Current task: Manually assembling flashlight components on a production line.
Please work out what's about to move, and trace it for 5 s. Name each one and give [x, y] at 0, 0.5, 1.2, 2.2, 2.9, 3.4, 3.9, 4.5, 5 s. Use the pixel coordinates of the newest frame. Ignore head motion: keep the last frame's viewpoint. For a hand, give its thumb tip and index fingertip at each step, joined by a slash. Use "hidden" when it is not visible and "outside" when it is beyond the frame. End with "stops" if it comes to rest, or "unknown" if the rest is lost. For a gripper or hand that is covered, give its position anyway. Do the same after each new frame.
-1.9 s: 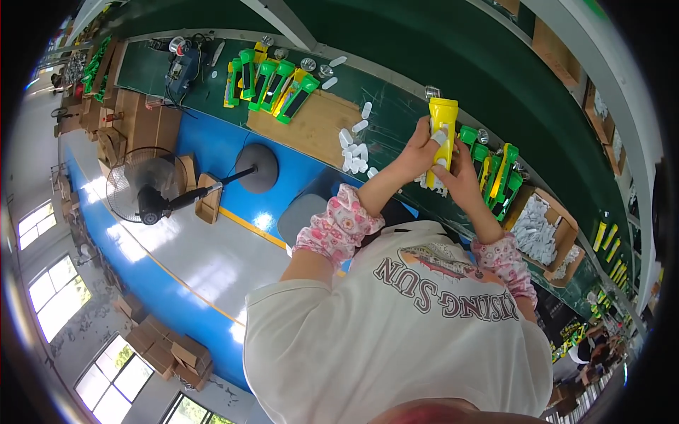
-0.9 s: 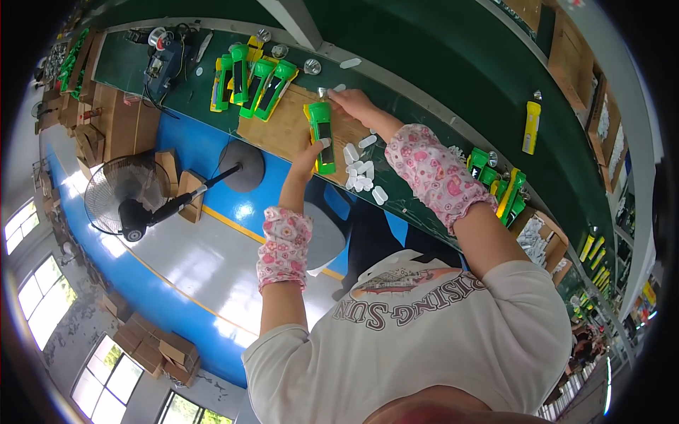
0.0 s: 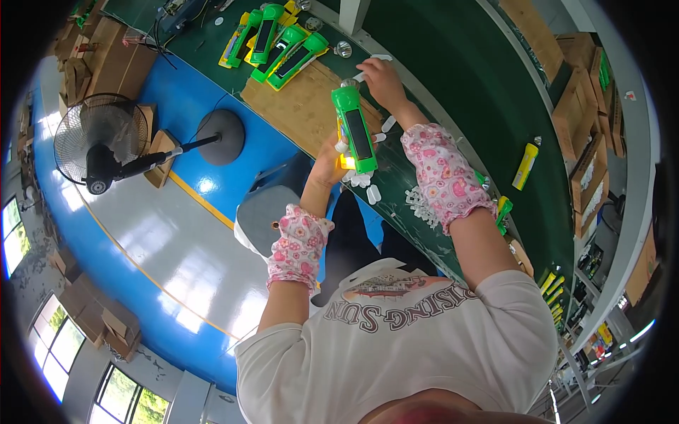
yellow and green flashlight: [354, 129] [403, 178] [574, 332] [557, 345] [560, 342] [557, 336] [550, 327] [552, 304] [550, 307]
white oval plastic switch piece: [361, 76] [422, 97] [546, 285] [547, 290] hidden hidden [535, 284] hidden hidden
left hand: [345, 136]/[361, 125] [384, 158]/[401, 134] [537, 281]/[549, 244] [547, 292]/[552, 284] [556, 286]/[556, 277] [550, 291]/[552, 279] [535, 284]/[532, 273] [539, 259]/[536, 261] [537, 270]/[535, 265]
right hand: [361, 76]/[359, 68] [424, 101]/[421, 95] [541, 290]/[553, 288] [544, 317]/[547, 302] [538, 309]/[553, 300] [522, 306]/[542, 299] [515, 304]/[534, 299] [502, 294]/[502, 293] [529, 295]/[530, 294]

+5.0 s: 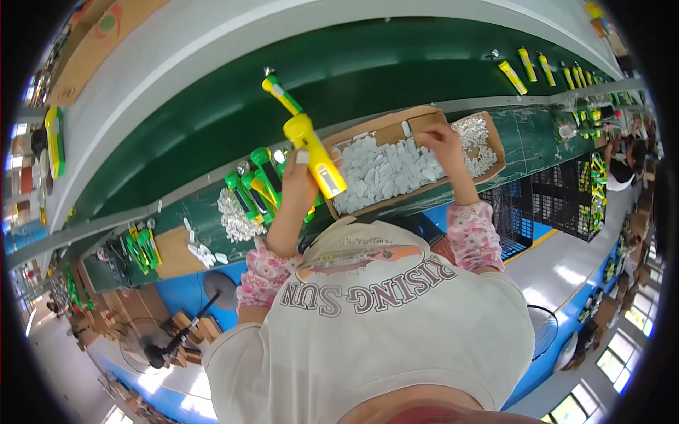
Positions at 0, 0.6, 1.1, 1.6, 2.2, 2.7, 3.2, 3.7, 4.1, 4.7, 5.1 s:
yellow and green flashlight: [315, 156] [300, 175] [298, 177] [309, 166] [322, 131] [401, 37] [391, 59] stops
yellow and green flashlight: hidden hidden hidden hidden hidden hidden [132, 264] [132, 246] [145, 244] [161, 243] [177, 226]
bunch of green and yellow flashlights: [143, 248] [143, 248] [143, 248] [143, 248] [143, 248] [143, 248] [143, 248] [145, 238] [156, 239] [171, 232] [194, 218]
left hand: [304, 147]/[316, 140] [313, 175]/[299, 155] [311, 177]/[295, 157] [319, 169]/[309, 149] [317, 123]/[325, 120] [276, 139]/[251, 133] [158, 248]/[145, 251] [139, 239]/[133, 248] [154, 240]/[146, 244] [170, 238]/[165, 241] [190, 223]/[179, 220]
right hand: [423, 138]/[424, 135] [315, 166]/[312, 160] [314, 167]/[308, 153] [319, 160]/[318, 129] [327, 166]/[329, 140] [412, 46]/[413, 43] [201, 194]/[192, 188] [151, 241]/[155, 232] [159, 242]/[160, 231] [167, 229]/[170, 222] [197, 217]/[200, 209]

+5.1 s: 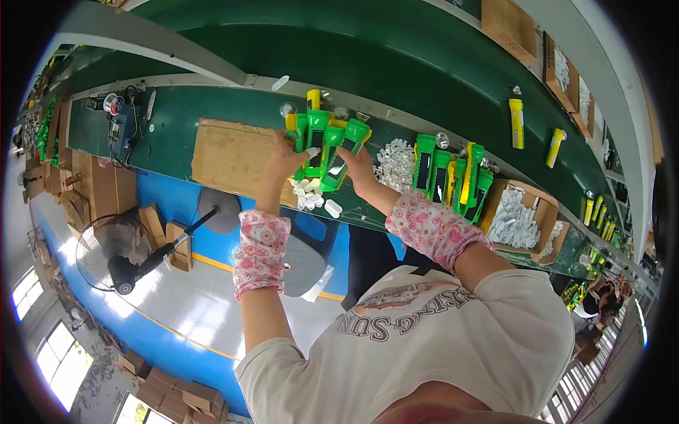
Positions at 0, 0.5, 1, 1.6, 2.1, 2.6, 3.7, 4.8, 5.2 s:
yellow and green flashlight: [297, 141] [300, 143] [288, 210] [317, 198] [552, 208] [592, 240] [593, 245] [595, 243] [596, 251]
white oval plastic switch piece: [280, 83] [280, 83] [280, 83] [318, 110] [529, 260] [586, 235] [600, 238] [587, 239] [583, 239]
left hand: [316, 148]/[290, 131] [318, 152]/[290, 139] [266, 202]/[291, 186] [285, 189]/[326, 170] [533, 197]/[540, 198] [583, 221]/[584, 219] [584, 228]/[583, 214] [584, 232]/[584, 214] [585, 235]/[585, 224]
right hand: [338, 150]/[341, 140] [380, 169]/[388, 157] [293, 96]/[285, 90] [327, 111]/[320, 106] [532, 254]/[536, 255] [584, 235]/[590, 229] [597, 240]/[600, 238] [584, 242]/[592, 236] [582, 244]/[586, 238]

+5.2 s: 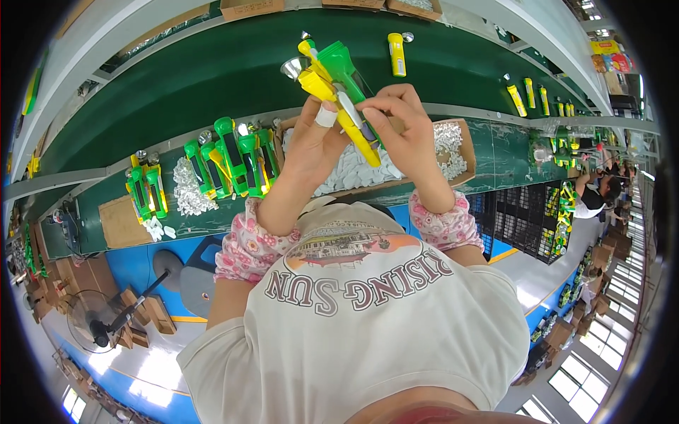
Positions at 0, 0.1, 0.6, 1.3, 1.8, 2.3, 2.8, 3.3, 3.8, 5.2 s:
yellow and green flashlight: [345, 103] [345, 109] [325, 92] [374, 101] [312, 117] [236, 165] [287, 122] [366, 78] [380, 75] [357, 79]
white oval plastic switch piece: [349, 108] [349, 114] [356, 96] [608, 86] hidden hidden hidden hidden hidden hidden
white oval plastic switch piece: hidden hidden hidden hidden hidden hidden [334, 116] [384, 72] [387, 82] [330, 71]
left hand: [326, 101]/[338, 88] [325, 105]/[337, 94] [308, 95]/[329, 75] [358, 95]/[368, 83] [299, 114]/[304, 96] [227, 173]/[228, 151] [250, 123]/[272, 102] [328, 67]/[362, 55] [362, 74]/[371, 52] [338, 66]/[347, 61]
right hand: [369, 117]/[365, 104] [368, 121]/[364, 110] [359, 105]/[366, 103] [607, 85]/[609, 86] [342, 171]/[333, 163] [348, 150]/[346, 148] [338, 122]/[325, 106] [393, 80]/[394, 61] [398, 88]/[397, 70] [393, 100]/[387, 74]

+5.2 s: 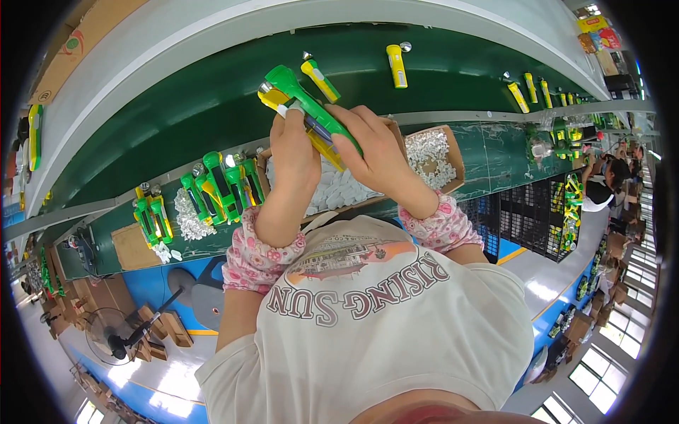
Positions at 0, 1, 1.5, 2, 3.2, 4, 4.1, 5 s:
yellow and green flashlight: [310, 117] [331, 119] [345, 144] [361, 148] [337, 152] [354, 163] [353, 164] [279, 137]
white oval plastic switch piece: [289, 110] hidden hidden [357, 146] hidden hidden hidden hidden
left hand: [294, 105]/[304, 97] [322, 130]/[332, 109] [320, 124]/[316, 106] [354, 156]/[354, 143] [323, 140]/[337, 139] [354, 159]/[347, 139] [354, 160]/[347, 140] [249, 160]/[233, 158]
right hand: [341, 135]/[335, 109] [347, 159]/[352, 117] [356, 173]/[354, 155] [370, 183]/[371, 153] [419, 158]/[421, 157] [362, 153]/[360, 146] [361, 154]/[359, 146] [294, 152]/[294, 129]

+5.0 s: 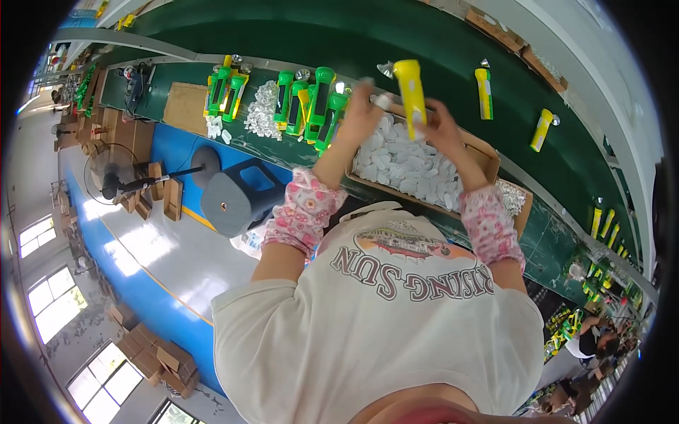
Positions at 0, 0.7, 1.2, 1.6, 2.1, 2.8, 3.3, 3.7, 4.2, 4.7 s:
yellow and green flashlight: [412, 99] [466, 84] [466, 84] [466, 84] [466, 84] [466, 84] [466, 84] [466, 84] hidden hidden
yellow and green flashlight: [318, 103] [356, 87] [441, 163] [428, 139] [464, 154] [502, 169] [538, 186] [550, 205] [551, 191] [525, 172]
white oval plastic switch piece: hidden hidden hidden hidden [468, 176] [505, 200] [551, 191] [550, 204] [532, 173] [507, 143]
left hand: [378, 97]/[363, 85] [358, 94]/[345, 76] [431, 157]/[435, 139] [428, 138]/[433, 140] [450, 125]/[468, 145] [490, 143]/[502, 164] [529, 163]/[542, 161] [544, 192]/[556, 174] [539, 170]/[550, 157] [514, 145]/[523, 139]
right hand: [416, 120]/[426, 102] [397, 100]/[416, 75] [468, 142]/[478, 135] [459, 183]/[459, 184] [467, 180]/[467, 179] [501, 203]/[503, 198] [552, 199]/[559, 190] [553, 211]/[560, 200] [532, 222]/[568, 204] [531, 201]/[536, 178]

